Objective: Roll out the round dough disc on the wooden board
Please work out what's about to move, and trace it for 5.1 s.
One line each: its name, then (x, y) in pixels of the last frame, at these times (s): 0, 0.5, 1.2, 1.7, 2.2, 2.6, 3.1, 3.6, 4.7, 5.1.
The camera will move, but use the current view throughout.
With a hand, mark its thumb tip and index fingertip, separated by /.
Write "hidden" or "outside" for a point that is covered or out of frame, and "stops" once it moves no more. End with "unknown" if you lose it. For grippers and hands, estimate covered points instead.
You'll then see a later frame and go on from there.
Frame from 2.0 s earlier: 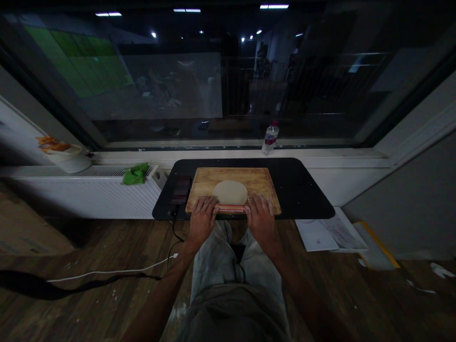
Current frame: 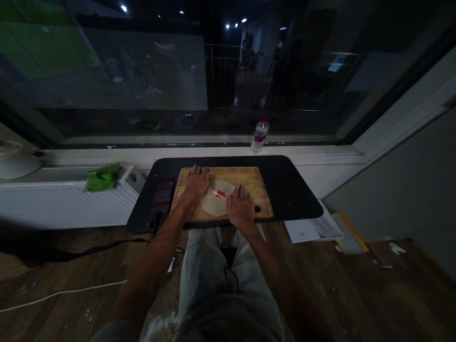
wooden rolling pin with red and white label: (219, 194) (220, 193) (223, 193) (218, 198) (220, 193) (224, 188) (238, 179) (238, 179) (223, 185) (224, 189)
round dough disc: (217, 198) (217, 198) (217, 198) (217, 198) (217, 198) (217, 198) (220, 196) (217, 188) (224, 192) (224, 192)
right hand: (228, 194)/(238, 184) (228, 196)/(235, 184) (233, 188)/(239, 177) (216, 210)/(226, 194) (227, 197)/(229, 185) (232, 195)/(232, 188) (245, 188)/(245, 183) (244, 188)/(245, 184) (235, 174)/(235, 168) (240, 181)/(242, 170)

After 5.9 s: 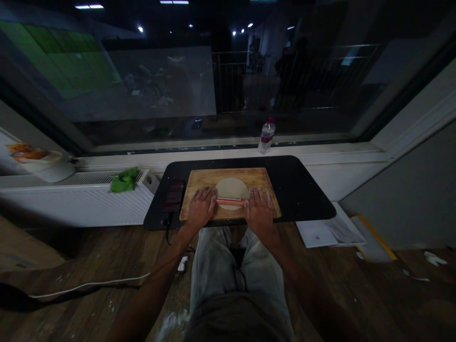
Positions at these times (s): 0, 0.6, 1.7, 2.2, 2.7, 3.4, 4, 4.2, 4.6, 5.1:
wooden rolling pin with red and white label: (231, 201) (230, 204) (231, 184) (232, 192) (231, 200) (231, 192) (231, 187) (230, 185) (229, 182) (229, 182)
left hand: (214, 197)/(216, 190) (214, 201)/(214, 191) (218, 168)/(218, 167) (215, 184)/(214, 173) (215, 198)/(213, 185) (216, 185)/(216, 182) (216, 175)/(213, 167) (216, 171)/(213, 165) (217, 164)/(215, 164) (217, 168)/(213, 172)
right hand: (247, 201)/(250, 190) (247, 208)/(248, 193) (243, 167)/(244, 162) (244, 186)/(245, 175) (245, 200)/(249, 187) (245, 186)/(246, 177) (243, 176)/(243, 172) (242, 172)/(242, 168) (241, 165)/(242, 165) (240, 168)/(243, 166)

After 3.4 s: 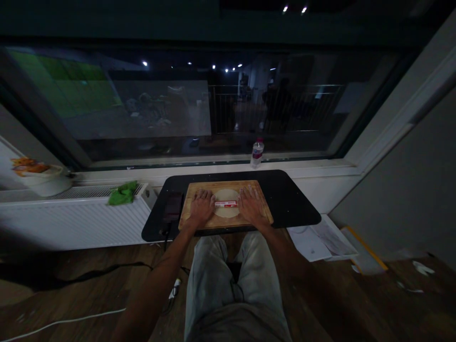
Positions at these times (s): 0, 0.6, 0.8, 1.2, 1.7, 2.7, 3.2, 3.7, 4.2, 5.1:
wooden rolling pin with red and white label: (227, 203) (226, 198) (225, 197) (224, 194) (224, 194) (226, 205) (227, 204) (226, 200) (226, 199) (226, 204)
left hand: (213, 197)/(212, 194) (212, 188)/(209, 180) (212, 183)/(209, 178) (213, 177)/(211, 178) (213, 181)/(209, 185) (215, 198)/(210, 201) (215, 193)/(212, 197) (214, 185)/(211, 190) (215, 183)/(211, 187) (215, 194)/(210, 197)
right hand: (239, 197)/(240, 189) (237, 188)/(237, 184) (236, 184)/(236, 181) (235, 178)/(236, 178) (234, 180)/(237, 179) (236, 197)/(239, 199) (235, 196)/(237, 198) (235, 186)/(239, 191) (235, 183)/(240, 187) (235, 195)/(240, 198)

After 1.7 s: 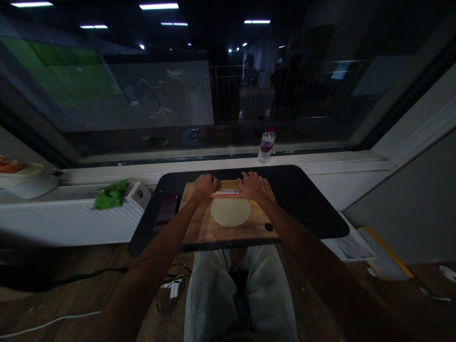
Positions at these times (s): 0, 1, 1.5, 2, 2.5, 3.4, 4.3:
wooden rolling pin with red and white label: (227, 194) (230, 208) (230, 206) (229, 201) (229, 200) (230, 207) (231, 210)
left hand: (214, 179)/(210, 183) (216, 201)/(210, 203) (216, 194)/(213, 197) (216, 185)/(212, 190) (216, 181)/(213, 185) (216, 195)/(211, 198) (217, 199)/(211, 203)
right hand: (239, 178)/(242, 176) (241, 199)/(245, 200) (240, 198)/(243, 199) (239, 186)/(244, 191) (240, 181)/(245, 186) (240, 197)/(245, 200) (241, 200)/(246, 202)

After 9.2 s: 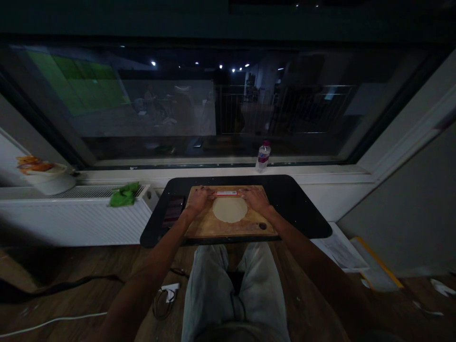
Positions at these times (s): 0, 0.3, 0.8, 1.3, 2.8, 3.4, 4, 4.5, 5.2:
wooden rolling pin with red and white label: (227, 193) (227, 200) (227, 221) (228, 212) (233, 222) (233, 220) (234, 214) (239, 206) (236, 213)
left hand: (212, 196)/(215, 195) (211, 202)/(215, 199) (208, 224)/(213, 219) (209, 218)/(214, 212) (213, 230)/(221, 224) (216, 219)/(223, 213) (213, 217)/(225, 206) (226, 195)/(224, 186) (223, 202)/(225, 199)
right hand: (243, 196)/(239, 192) (243, 202)/(239, 197) (245, 224)/(240, 216) (246, 214)/(240, 208) (252, 221)/(244, 214) (253, 229)/(247, 220) (256, 220)/(250, 213) (257, 200)/(257, 194) (253, 216)/(255, 207)

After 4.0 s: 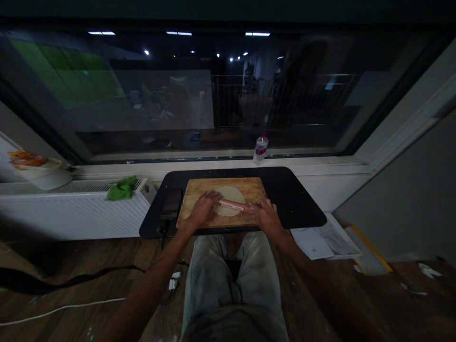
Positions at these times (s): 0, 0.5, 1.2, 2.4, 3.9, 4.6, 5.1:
left hand: (211, 209)/(223, 197) (224, 187)/(222, 178) (221, 194)/(222, 191) (225, 198)/(225, 194) (218, 185)/(218, 184) (215, 188)/(216, 180) (216, 187)/(216, 177)
right hand: (254, 210)/(247, 204) (254, 191)/(254, 186) (250, 207)/(253, 199) (251, 197)/(251, 190) (242, 184)/(242, 179) (237, 211)/(241, 201) (241, 203)/(243, 193)

